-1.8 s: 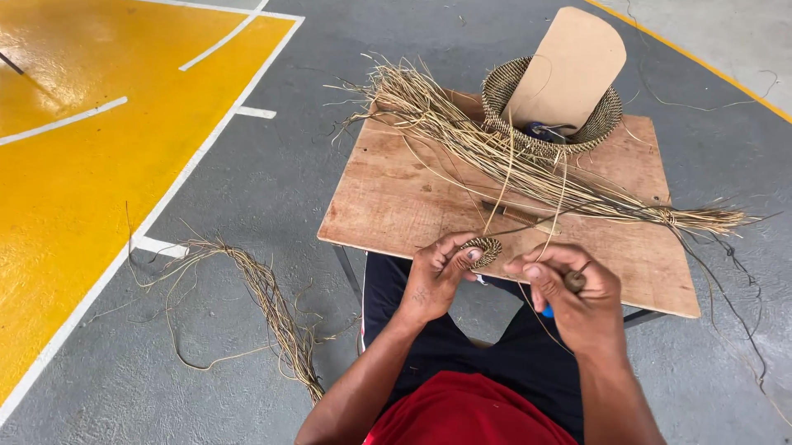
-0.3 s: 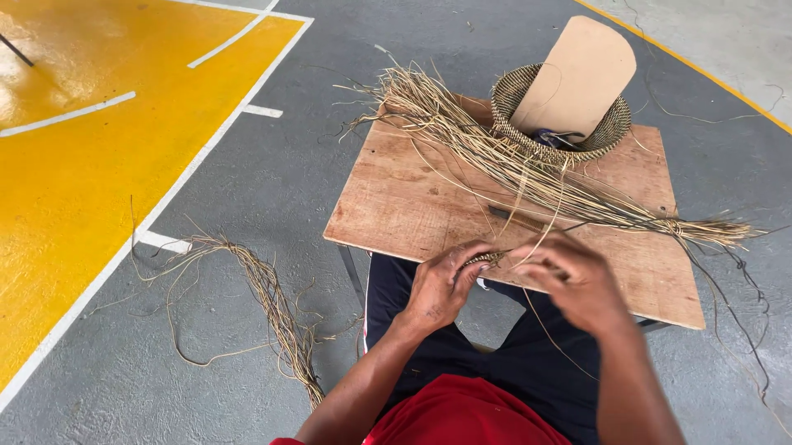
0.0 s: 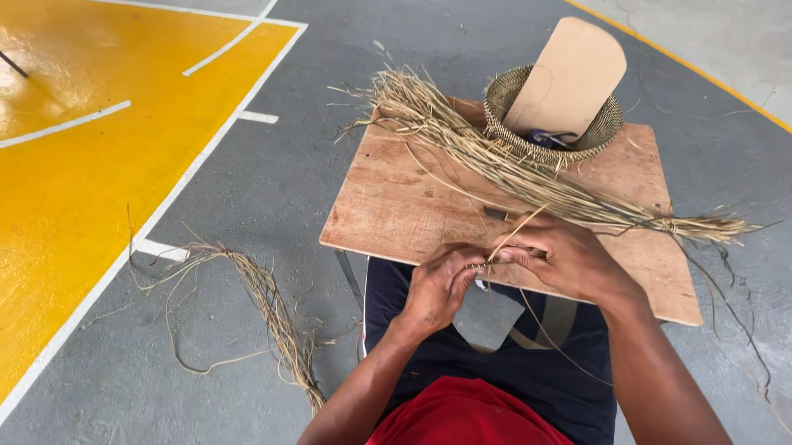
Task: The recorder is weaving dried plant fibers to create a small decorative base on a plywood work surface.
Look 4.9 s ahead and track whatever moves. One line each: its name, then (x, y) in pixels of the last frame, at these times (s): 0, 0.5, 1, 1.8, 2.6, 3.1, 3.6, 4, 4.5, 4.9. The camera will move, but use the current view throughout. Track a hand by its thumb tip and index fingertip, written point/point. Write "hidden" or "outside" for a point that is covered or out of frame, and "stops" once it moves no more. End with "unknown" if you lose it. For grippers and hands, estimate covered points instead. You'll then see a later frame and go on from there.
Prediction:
small woven fiber disc: (480, 266) (465, 262) (491, 275) (495, 283) (477, 279) (432, 236) (471, 218) (460, 226) (455, 235) (451, 241)
blue-tipped weaving awl: (535, 253) (666, 177) (521, 307) (535, 291) (531, 275) (461, 275) (505, 247) (491, 237) (503, 243) (493, 259)
light weaving fiber strand: (522, 225) (491, 231) (504, 233) (502, 236) (483, 228) (400, 204) (502, 195) (467, 201) (485, 196) (477, 196)
left hand: (480, 272)/(482, 257) (466, 266)/(466, 256) (482, 281)/(483, 268) (491, 291)/(488, 280) (475, 285)/(472, 274) (426, 256)/(426, 244) (431, 215)/(431, 196) (298, 175)/(291, 164) (443, 241)/(442, 222) (440, 237)/(439, 235)
right hand: (510, 254)/(503, 240) (622, 167)/(623, 169) (506, 274)/(505, 255) (516, 261)/(511, 246) (506, 247)/(502, 227) (430, 269)/(430, 228) (483, 223)/(485, 209) (471, 224)/(470, 212) (472, 240)/(473, 229) (464, 242)/(463, 235)

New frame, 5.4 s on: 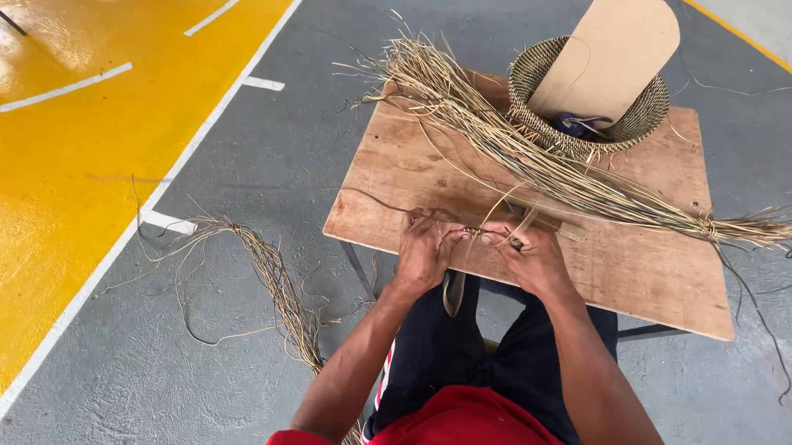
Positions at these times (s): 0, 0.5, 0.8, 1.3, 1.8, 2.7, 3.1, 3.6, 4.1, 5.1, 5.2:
small woven fiber disc: (473, 231) (472, 236) (473, 228) (462, 227) (468, 218) (476, 221) (475, 217) (470, 211) (479, 224) stops
blue-tipped weaving awl: (516, 244) (514, 249) (515, 249) (502, 239) (504, 225) (514, 215) (525, 227) (604, 258) (575, 243) (530, 218) (530, 219)
light weaving fiber strand: (501, 201) (506, 206) (517, 214) (512, 214) (512, 195) (517, 183) (491, 172) (537, 213) (547, 243) (563, 297) (571, 282)
left hand: (464, 233)/(463, 229) (453, 227)/(465, 207) (455, 217)/(461, 211) (452, 208)/(454, 198) (463, 213)/(470, 199) (467, 220)/(476, 207) (462, 224)/(484, 205) (467, 215)/(480, 199) (471, 226)/(479, 213) (467, 230)/(470, 216) (467, 231)/(472, 215)
right hand: (488, 239)/(483, 227) (485, 236)/(489, 219) (490, 239)/(479, 218) (476, 234)/(485, 208) (472, 223)/(487, 204) (489, 202)/(494, 198) (491, 222)/(492, 213) (579, 227)/(574, 224) unknown

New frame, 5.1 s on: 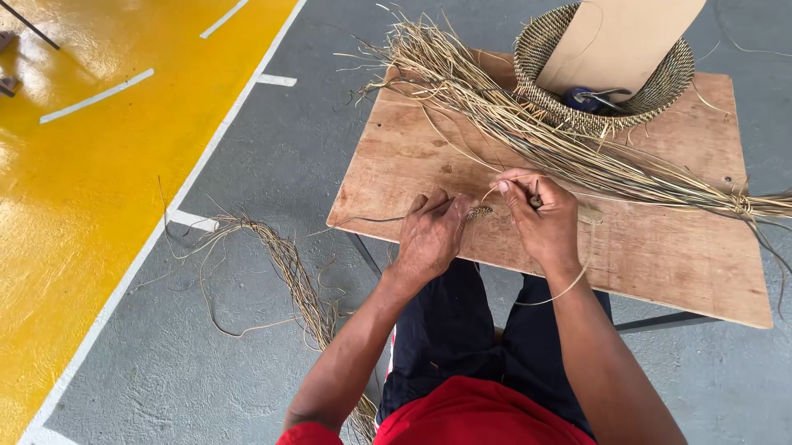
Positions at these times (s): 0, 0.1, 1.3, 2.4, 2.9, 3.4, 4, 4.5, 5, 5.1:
blue-tipped weaving awl: (535, 201) (535, 203) (522, 225) (516, 221) (520, 232) (527, 192) (503, 232) (506, 228) (513, 237) (510, 223)
light weaving fiber strand: (572, 284) (579, 269) (588, 232) (502, 170) (544, 187) (536, 151) (500, 147) (491, 156) (495, 151) (497, 144)
left hand: (470, 217)/(473, 202) (469, 218)/(474, 201) (466, 219)/(474, 200) (469, 206)/(479, 195) (479, 210)/(485, 196) (473, 210)/(492, 195) (476, 203)/(488, 184) stops
right hand: (502, 186)/(500, 185) (500, 187)/(499, 187) (483, 201)/(481, 204) (489, 212)/(493, 200) (498, 211)/(502, 200) (496, 189)/(497, 184) (489, 215)/(492, 209) (488, 207)/(495, 202) (496, 220)/(502, 209) (489, 212)/(497, 203)

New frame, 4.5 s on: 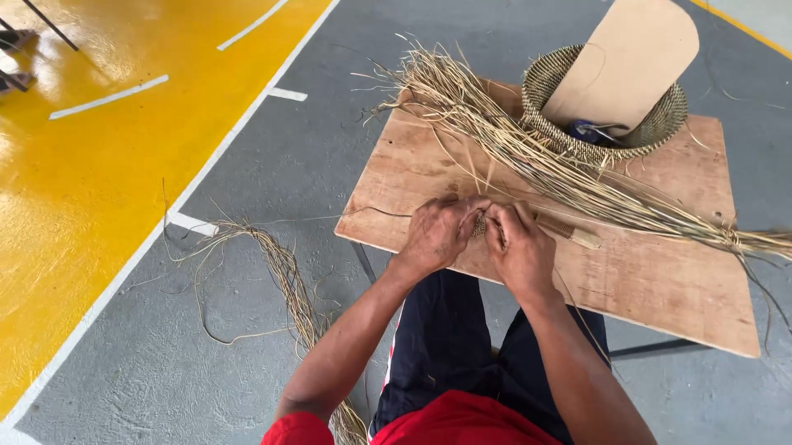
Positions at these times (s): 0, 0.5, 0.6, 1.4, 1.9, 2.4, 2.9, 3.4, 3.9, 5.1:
small woven fiber disc: (479, 226) (484, 224) (482, 219) (489, 220) (481, 205) (474, 191) (495, 218) (496, 219) (495, 221) (506, 218)
blue-tipped weaving awl: (502, 239) (509, 247) (507, 234) (521, 244) (632, 320) (576, 273) (539, 242) (535, 241) (535, 240) (542, 239)
light weaving fiber strand: (491, 171) (495, 166) (498, 159) (507, 176) (531, 214) (536, 202) (540, 193) (609, 250) (533, 189) (537, 180)
left hand: (477, 214)/(488, 196) (479, 216)/(491, 200) (481, 213)/(491, 197) (485, 224)/(494, 205) (466, 180)/(476, 163) (464, 183)/(477, 151) (482, 219)/(500, 182) (485, 219)/(500, 186) (483, 218)/(498, 186) (497, 215)/(501, 204)
right hand: (487, 219)/(493, 214) (494, 230)/(501, 220) (487, 223)/(496, 214) (501, 230)/(501, 218) (619, 291)/(604, 296) unknown

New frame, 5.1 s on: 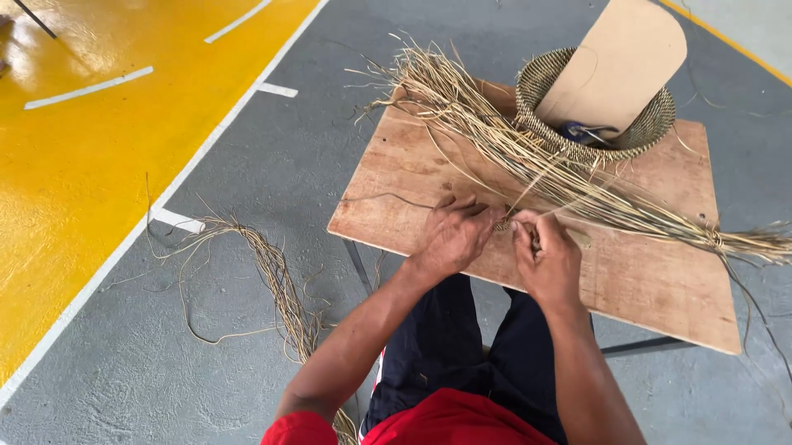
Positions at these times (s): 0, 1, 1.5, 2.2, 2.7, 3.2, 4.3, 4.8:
small woven fiber disc: (501, 222) (486, 224) (489, 217) (487, 219) stops
blue-tipped weaving awl: (536, 244) (517, 237) (656, 301) (578, 278) (526, 240) (525, 244) (520, 232) (538, 222)
light weaving fiber strand: (532, 185) (503, 156) (555, 232) (629, 278) (537, 203) (581, 255) (546, 183) (496, 199)
left hand: (492, 220)/(496, 209) (485, 219)/(492, 201) (481, 220)/(497, 205) (477, 216)/(485, 197) (473, 218)/(478, 203) (476, 218)/(481, 202) (480, 214)/(481, 204) (475, 207)/(486, 190)
right hand: (516, 222)/(519, 214) (493, 222)/(493, 216) (672, 270)/(667, 270) (587, 222)/(583, 206) (500, 200)/(502, 200) (497, 206)/(497, 208) (493, 214)/(496, 206) (502, 206)/(505, 196)

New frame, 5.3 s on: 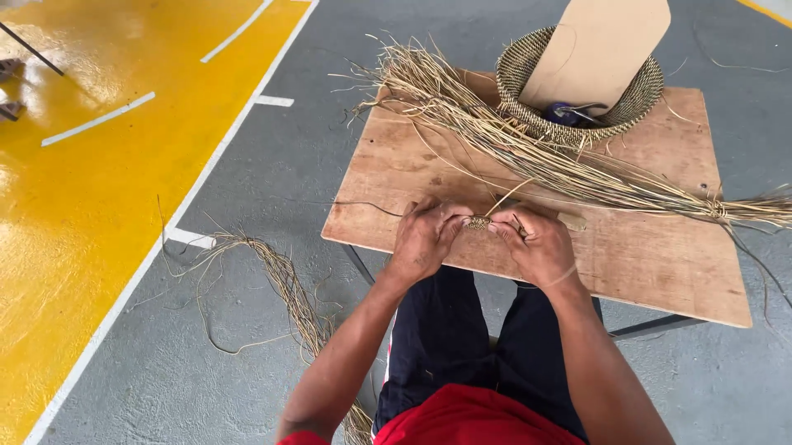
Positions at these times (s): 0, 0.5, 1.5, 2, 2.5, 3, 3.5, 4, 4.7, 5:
blue-tipped weaving awl: (522, 231) (520, 233) (517, 237) (519, 252) (508, 240) (576, 290) (521, 219) (521, 221) (515, 246) (508, 244)
light weaving fiber strand: (511, 193) (509, 194) (493, 161) (496, 170) (489, 169) (512, 321) (502, 238) (537, 227) (514, 198) (523, 189)
left hand: (467, 222)/(469, 214) (479, 222)/(482, 207) (473, 217)/(489, 202) (473, 222)/(488, 202) (476, 221)/(485, 201) (471, 221)/(484, 197) (463, 222)/(472, 205) stops
right hand: (489, 227)/(493, 220) (488, 230)/(497, 218) (495, 225)/(499, 215) (497, 233)/(500, 224) (490, 226)/(494, 220) (585, 228)/(586, 215) (488, 203)/(490, 199) (493, 197)/(494, 199) (485, 224)/(489, 215) (485, 224)/(488, 220)

